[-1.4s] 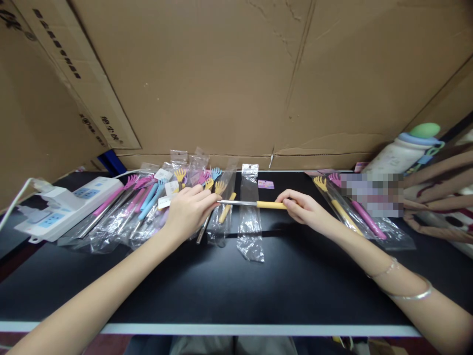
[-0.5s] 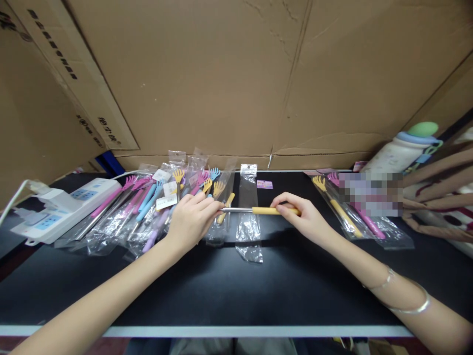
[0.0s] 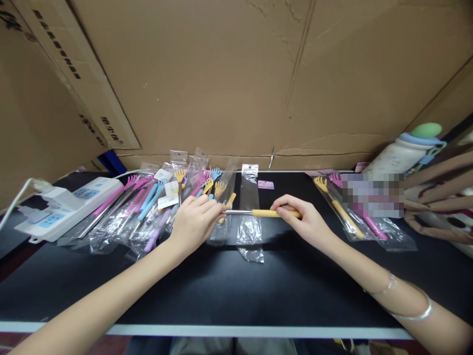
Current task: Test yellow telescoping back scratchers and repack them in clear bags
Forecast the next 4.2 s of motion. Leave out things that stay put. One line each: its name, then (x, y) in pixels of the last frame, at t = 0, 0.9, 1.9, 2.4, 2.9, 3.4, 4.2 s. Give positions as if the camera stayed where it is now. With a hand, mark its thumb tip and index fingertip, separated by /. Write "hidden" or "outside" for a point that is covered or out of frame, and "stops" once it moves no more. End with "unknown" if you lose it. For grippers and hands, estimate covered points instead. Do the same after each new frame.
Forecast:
yellow telescoping back scratcher: (248, 213) (249, 215) (247, 205) (251, 217) (257, 214) (262, 191) (258, 174)
left hand: (225, 211)/(222, 212) (227, 215)/(225, 215) (223, 205)/(224, 202) (234, 218)/(235, 213) (229, 215)/(227, 216) (206, 194)/(204, 192) (182, 177)/(180, 177)
right hand: (276, 209)/(273, 212) (278, 214)/(273, 216) (278, 208)/(275, 204) (262, 219)/(256, 213) (273, 212)/(267, 209) (294, 190)/(293, 189) (323, 175)/(322, 173)

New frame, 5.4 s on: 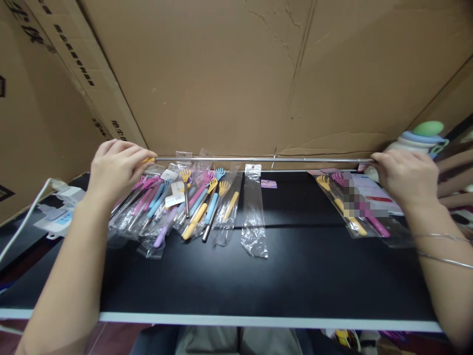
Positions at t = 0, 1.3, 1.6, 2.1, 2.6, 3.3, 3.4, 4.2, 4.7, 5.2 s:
yellow telescoping back scratcher: (268, 160) (270, 173) (268, 185) (265, 217) (271, 186) (269, 160) (269, 160) (271, 160) (284, 185) (277, 202)
left hand: (154, 161)/(154, 159) (183, 178)/(189, 180) (203, 186)/(204, 188) (238, 210)/(238, 215) (213, 187)/(210, 188) (140, 156)/(143, 158) (139, 156)/(142, 158) (148, 161)/(150, 159) (201, 184)/(200, 186) (220, 199)/(215, 203)
right hand: (369, 164)/(369, 160) (327, 173)/(325, 171) (304, 185)/(303, 184) (275, 211)/(271, 212) (298, 187)/(304, 185) (375, 160)/(377, 159) (378, 160)/(380, 160) (361, 163)/(365, 165) (311, 184)/(314, 184) (286, 198)/(288, 199)

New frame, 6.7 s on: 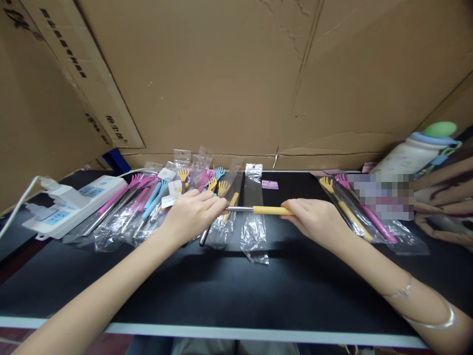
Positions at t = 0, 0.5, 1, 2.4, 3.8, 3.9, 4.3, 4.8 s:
yellow telescoping back scratcher: (254, 210) (263, 196) (267, 212) (270, 197) (267, 205) (266, 207) (262, 215) (264, 224)
left hand: (226, 204)/(217, 210) (222, 201)/(215, 197) (238, 221)/(235, 211) (165, 199)/(163, 198) (125, 205)/(134, 203) (123, 208)/(134, 206) (181, 213)/(183, 216) (202, 220)/(200, 225)
right hand: (282, 213)/(287, 214) (297, 199)/(301, 197) (281, 210)/(272, 206) (353, 197)/(352, 193) (398, 207)/(390, 204) (396, 210)/(384, 206) (323, 217)/(320, 214) (304, 226)/(304, 226)

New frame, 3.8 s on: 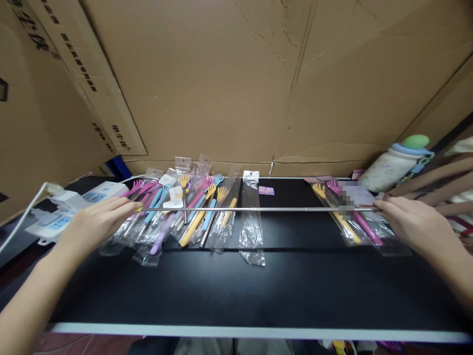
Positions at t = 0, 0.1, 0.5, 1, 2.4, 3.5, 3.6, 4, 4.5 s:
yellow telescoping back scratcher: (262, 209) (262, 211) (258, 218) (260, 227) (247, 213) (250, 219) (250, 219) (250, 216) (243, 221)
left hand: (128, 210)/(136, 208) (127, 212)/(136, 211) (182, 216)/(184, 220) (202, 223)/(200, 228) (208, 202)/(208, 202) (211, 208)/(211, 208) (211, 207)/(211, 208) (213, 211)/(214, 207) (215, 205)/(215, 199)
right hand: (381, 211)/(375, 208) (379, 213)/(369, 209) (313, 220)/(311, 217) (295, 228)/(296, 228) (274, 219)/(275, 223) (273, 225)/(276, 231) (272, 225)/(277, 232) (273, 223)/(276, 231) (265, 231)/(266, 238)

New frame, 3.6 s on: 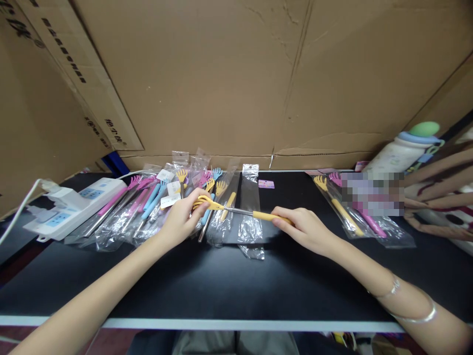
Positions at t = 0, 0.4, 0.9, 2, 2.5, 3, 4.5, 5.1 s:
yellow telescoping back scratcher: (250, 213) (250, 210) (242, 215) (272, 202) (271, 204) (263, 206) (247, 214) (250, 214)
left hand: (209, 202)/(209, 202) (211, 205)/(212, 201) (212, 199)/(213, 193) (241, 249)/(242, 249) (241, 248)/(239, 252) (242, 225)/(246, 220) (222, 197)/(225, 194) (224, 201)/(223, 193)
right hand: (272, 218)/(277, 226) (273, 217)/(277, 224) (265, 225)/(266, 232) (263, 221)/(266, 222) (262, 222)/(263, 222) (264, 223)/(262, 225) (261, 225)/(259, 229) (266, 221)/(261, 221)

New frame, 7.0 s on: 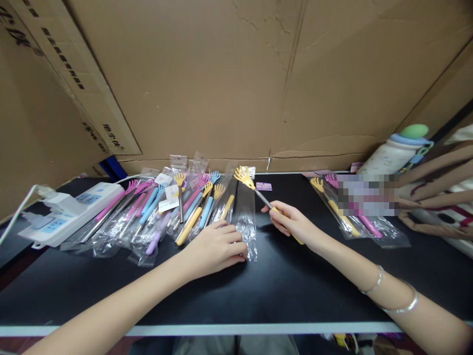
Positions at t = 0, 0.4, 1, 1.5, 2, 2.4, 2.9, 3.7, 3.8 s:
yellow telescoping back scratcher: (269, 205) (276, 206) (275, 212) (272, 211) (272, 216) (270, 221) (270, 225) (264, 222) (265, 220)
clear plastic bag with white header: (246, 214) (248, 213) (260, 212) (252, 213) (248, 212) (247, 210) (251, 210) (247, 211) (247, 211)
left hand: (246, 255)/(241, 256) (237, 229)/(236, 232) (253, 243)/(252, 246) (247, 247)/(259, 236) (251, 244)/(255, 239) (249, 237)/(250, 235) (243, 233)/(250, 229) (247, 239)/(243, 241) (245, 236)/(244, 240)
right hand: (268, 210)/(264, 213) (272, 205)/(269, 209) (264, 217)/(269, 217) (258, 225)/(267, 218) (260, 221)/(266, 221) (254, 235)/(263, 227) (258, 233)/(262, 224) (256, 230)/(254, 223) (259, 228)/(255, 220)

